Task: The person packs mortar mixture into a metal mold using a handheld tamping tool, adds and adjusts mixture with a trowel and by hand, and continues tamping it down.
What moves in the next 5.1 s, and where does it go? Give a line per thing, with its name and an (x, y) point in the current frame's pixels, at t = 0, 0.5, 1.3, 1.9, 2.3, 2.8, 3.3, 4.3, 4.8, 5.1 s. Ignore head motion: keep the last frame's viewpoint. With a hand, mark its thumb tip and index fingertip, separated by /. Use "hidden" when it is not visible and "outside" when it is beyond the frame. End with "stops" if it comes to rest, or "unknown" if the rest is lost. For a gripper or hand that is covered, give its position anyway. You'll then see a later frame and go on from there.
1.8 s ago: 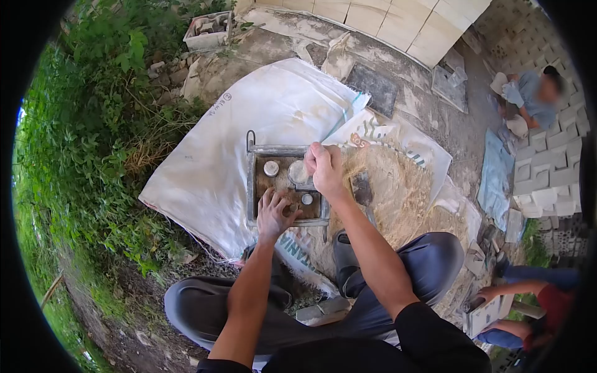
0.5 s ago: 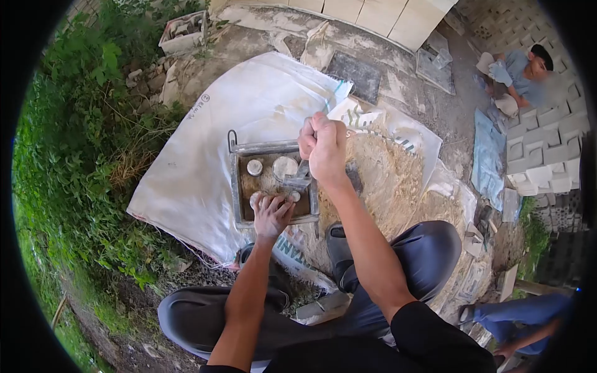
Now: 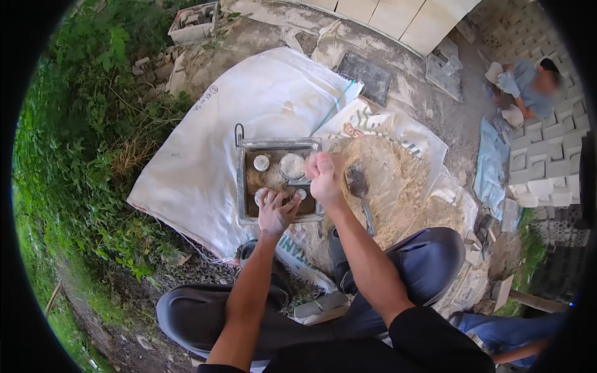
metal tamping tool: (306, 179) (286, 180) (272, 197) (288, 207) (289, 208) (272, 195) (279, 208) (265, 204) (266, 211) (262, 212)
left hand: (298, 204)/(298, 199) (288, 210)/(280, 206) (285, 211)/(279, 207) (282, 209)/(279, 206) (285, 209)/(278, 207) (269, 201)/(275, 174) (273, 207)/(273, 194) (273, 226)/(256, 197) stops
right hand: (323, 146)/(323, 174) (292, 138)/(294, 169) (276, 144)/(277, 170) (318, 173)/(304, 195) (305, 167)/(298, 192) (234, 136)/(267, 164) (268, 143)/(273, 176) (282, 159)/(286, 186) (276, 176)/(280, 198) (274, 181)/(278, 200)

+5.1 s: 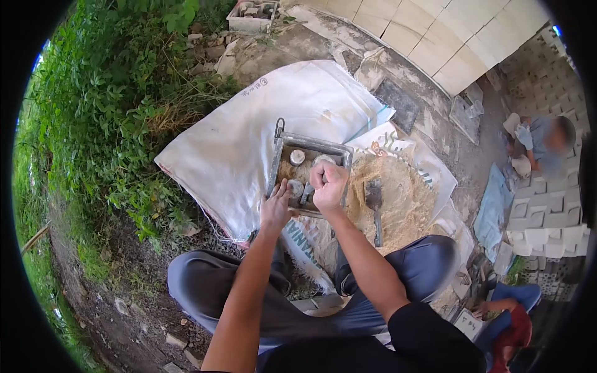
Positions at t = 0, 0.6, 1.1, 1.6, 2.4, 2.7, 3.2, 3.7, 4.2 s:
metal tamping tool: (311, 189) (315, 175) (320, 152) (316, 155) (316, 170) (313, 160) (311, 166) (342, 170) (338, 168)
left hand: (296, 214)/(289, 183) (297, 213)/(289, 184) (296, 215)/(288, 186) (297, 216)/(287, 186) (289, 166)/(295, 151) (275, 163)/(276, 147) (269, 163)/(270, 151) (273, 158)/(272, 148) (282, 158)/(276, 149)
right hand: (330, 164)/(324, 184) (338, 148)/(331, 168) (335, 120)/(332, 138) (341, 118)/(336, 137) (339, 134)/(333, 151) (307, 128)/(312, 145) (300, 134)/(305, 153) (330, 143)/(337, 165) (342, 136)/(344, 148)

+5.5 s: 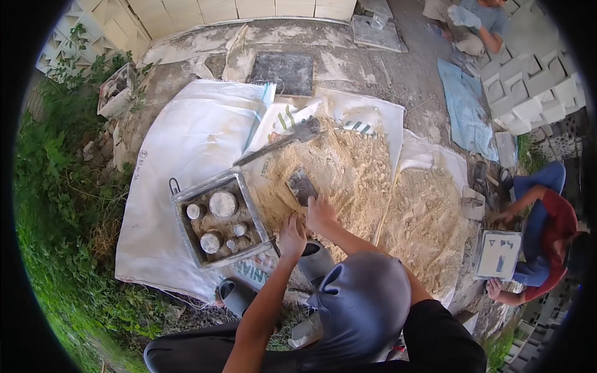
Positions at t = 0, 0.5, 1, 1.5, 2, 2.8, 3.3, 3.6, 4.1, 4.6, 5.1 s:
trowel: (304, 190) (328, 206) (362, 170) (337, 206) (298, 196) (321, 160) (348, 154) (338, 180) (330, 174) (326, 194) (335, 204)
left hand: (300, 226)/(295, 215) (302, 214)/(296, 206) (321, 180)/(309, 167) (310, 176)/(309, 176) (251, 182)/(250, 170) (253, 185)/(248, 172) (312, 175)/(302, 161) (305, 186)/(301, 174) (288, 186)/(277, 180) (301, 192)/(293, 180) (296, 203)/(293, 191)
right hand: (307, 214)/(313, 200) (332, 212)/(338, 217) (362, 185)/(368, 190) (332, 208)/(337, 213) (293, 206)/(303, 208) (325, 180)/(330, 181) (348, 170)/(355, 173) (338, 195)/(346, 198) (336, 192)/(343, 189) (327, 193)/(335, 202) (340, 206)/(345, 219)

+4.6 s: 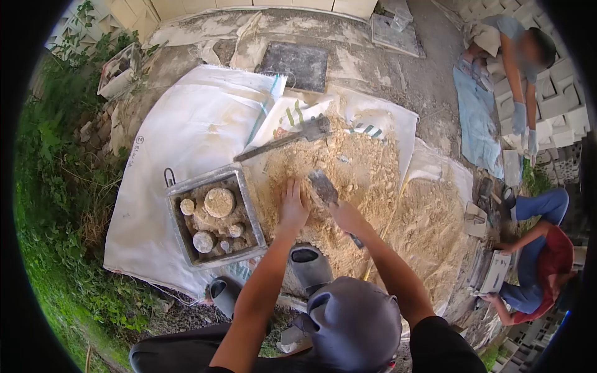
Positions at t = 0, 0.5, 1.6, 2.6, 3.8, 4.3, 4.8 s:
trowel: (330, 199) (339, 211) (345, 184) (319, 184) (310, 187) (303, 181) (357, 180)
left hand: (304, 195)/(297, 181) (297, 205)/(295, 193) (299, 214)/(279, 198) (307, 206)/(292, 188) (303, 214)/(291, 198) (296, 222)/(291, 204) (294, 198)/(283, 188)
right hand: (333, 199)/(339, 209) (345, 214)/(349, 228) (339, 186)/(344, 204) (318, 187)/(332, 188) (308, 190)/(319, 202) (301, 188)/(315, 204) (361, 198)/(368, 199)

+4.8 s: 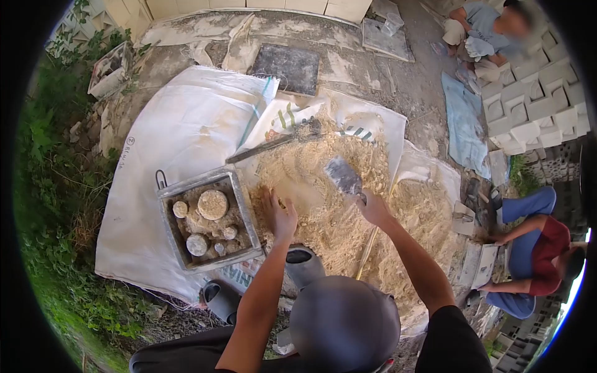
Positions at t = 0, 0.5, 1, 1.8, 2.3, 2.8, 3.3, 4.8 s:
metal tamping tool: (278, 142) (278, 142) (278, 142) (278, 142) (278, 142) (278, 142) (276, 147) (205, 241)
trowel: (348, 182) (318, 216) (303, 213) (302, 205) (316, 200) (303, 213) stops
left hand: (287, 199)/(275, 190) (289, 189)/(291, 183) (259, 188)/(267, 174) (204, 203)/(190, 194) (203, 215)/(187, 202) (217, 243)/(209, 232) (209, 229)/(204, 225) (187, 245)/(163, 236)
right hand: (353, 199)/(359, 200) (319, 224)/(325, 225) (311, 221)/(319, 220) (311, 216)/(318, 210) (324, 214)/(331, 213) (278, 160)/(275, 152) (267, 148)/(263, 142) (151, 252)/(183, 273)

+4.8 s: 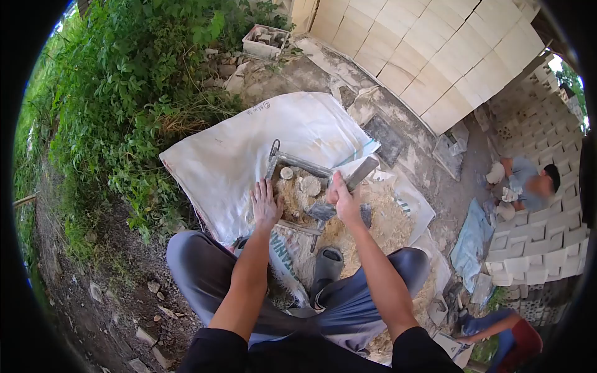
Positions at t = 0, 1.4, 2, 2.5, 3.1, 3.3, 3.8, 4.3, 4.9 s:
metal tamping tool: (341, 191) (331, 194) (322, 204) (323, 204) (320, 219) (316, 224) (316, 231) (344, 230) (337, 229)
left hand: (281, 196)/(267, 178) (296, 214)/(287, 190) (295, 210)/(286, 190) (294, 208)/(285, 191) (296, 210)/(286, 191) (297, 212)/(285, 193) (291, 219)/(286, 195) (289, 220)/(280, 193) (274, 205)/(273, 188)
right hand: (336, 172)/(338, 193) (365, 173)/(356, 196) (353, 182)/(352, 204) (354, 187)/(352, 208) (339, 199)/(337, 214) (340, 205)/(337, 220) (336, 218)/(336, 233) (337, 219)/(336, 235) (350, 219)/(349, 233)

